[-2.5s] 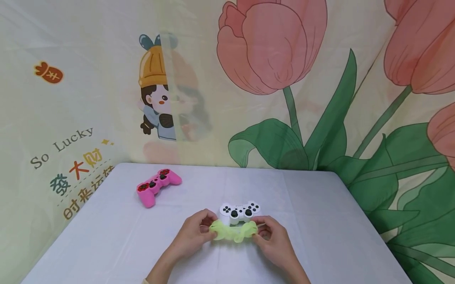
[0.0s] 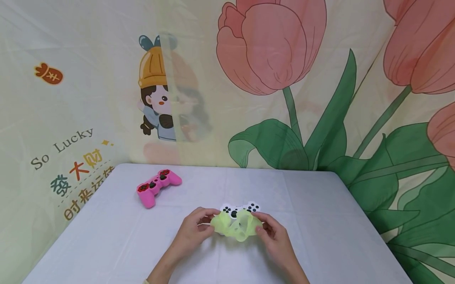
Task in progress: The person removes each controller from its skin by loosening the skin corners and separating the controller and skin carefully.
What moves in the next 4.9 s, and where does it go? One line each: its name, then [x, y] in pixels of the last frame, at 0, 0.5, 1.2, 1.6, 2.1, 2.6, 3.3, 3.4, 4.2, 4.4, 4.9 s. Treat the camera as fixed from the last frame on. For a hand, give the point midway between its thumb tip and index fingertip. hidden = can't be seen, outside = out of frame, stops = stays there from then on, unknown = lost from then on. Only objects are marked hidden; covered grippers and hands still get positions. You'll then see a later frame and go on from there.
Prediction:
light green silicone controller skin: [235, 227] [235, 232] [236, 228] [237, 226] [237, 225] [238, 222] [236, 221] [236, 222] [238, 221] [240, 219] [264, 216]
left hand: [213, 222] [216, 226] [215, 225] [216, 221] [217, 219] [216, 217] [215, 216] [215, 216] [215, 216] [216, 217] [234, 214]
right hand: [252, 222] [253, 227] [255, 222] [256, 220] [256, 219] [256, 217] [253, 219] [254, 219] [256, 219] [257, 220] [276, 215]

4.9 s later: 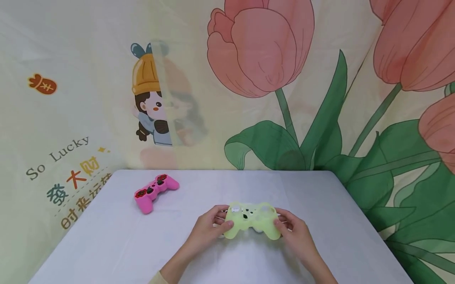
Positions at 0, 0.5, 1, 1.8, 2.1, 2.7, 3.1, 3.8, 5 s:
light green silicone controller skin: [252, 220] [293, 223] [321, 228] [324, 230] [323, 231] [325, 235] stops
left hand: [231, 216] [274, 213] [298, 220] [300, 224] [290, 219] [244, 204] [218, 211] [218, 218] [223, 222]
right hand: [273, 216] [315, 214] [337, 217] [342, 220] [339, 216] [312, 209] [283, 209] [253, 215] [250, 216]

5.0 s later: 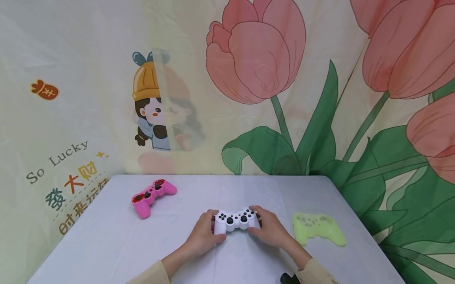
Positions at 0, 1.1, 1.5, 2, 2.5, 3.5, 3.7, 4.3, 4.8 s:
white game controller: [236, 219] [280, 197] [292, 195] [301, 194] [303, 196] [302, 196] stops
left hand: [221, 225] [263, 202] [274, 200] [282, 200] [283, 202] [276, 203] [269, 201] [232, 196] [197, 196]
right hand: [247, 220] [291, 200] [303, 197] [312, 197] [315, 198] [313, 195] [309, 190] [280, 187] [256, 192]

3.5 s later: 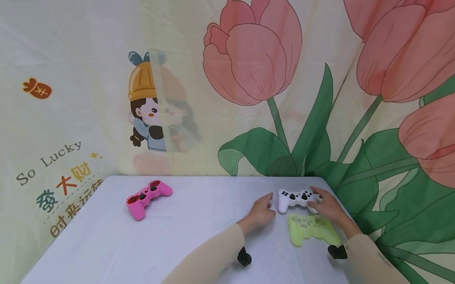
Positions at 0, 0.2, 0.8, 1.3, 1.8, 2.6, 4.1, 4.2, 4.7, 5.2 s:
left hand: [272, 204] [265, 202] [228, 198] [193, 198] [159, 199] [123, 208] [124, 205] [124, 204] [126, 206] [128, 206]
right hand: [309, 196] [304, 191] [277, 188] [253, 193] [225, 202] [194, 204] [167, 192] stops

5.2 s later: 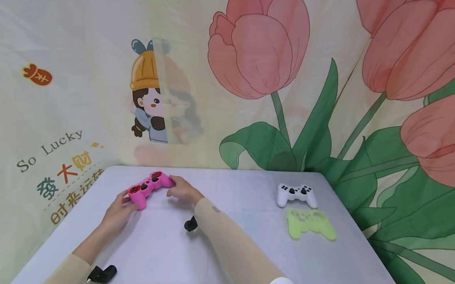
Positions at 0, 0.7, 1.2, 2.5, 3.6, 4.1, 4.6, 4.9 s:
red controller in pink skin: [149, 185] [155, 190] [164, 188] [208, 196] [228, 214] [228, 215] stops
left hand: [129, 197] [135, 196] [146, 193] [189, 198] [211, 213] stops
right hand: [166, 186] [167, 187] [177, 184] [220, 195] [242, 214] [242, 216] [243, 212] [243, 211]

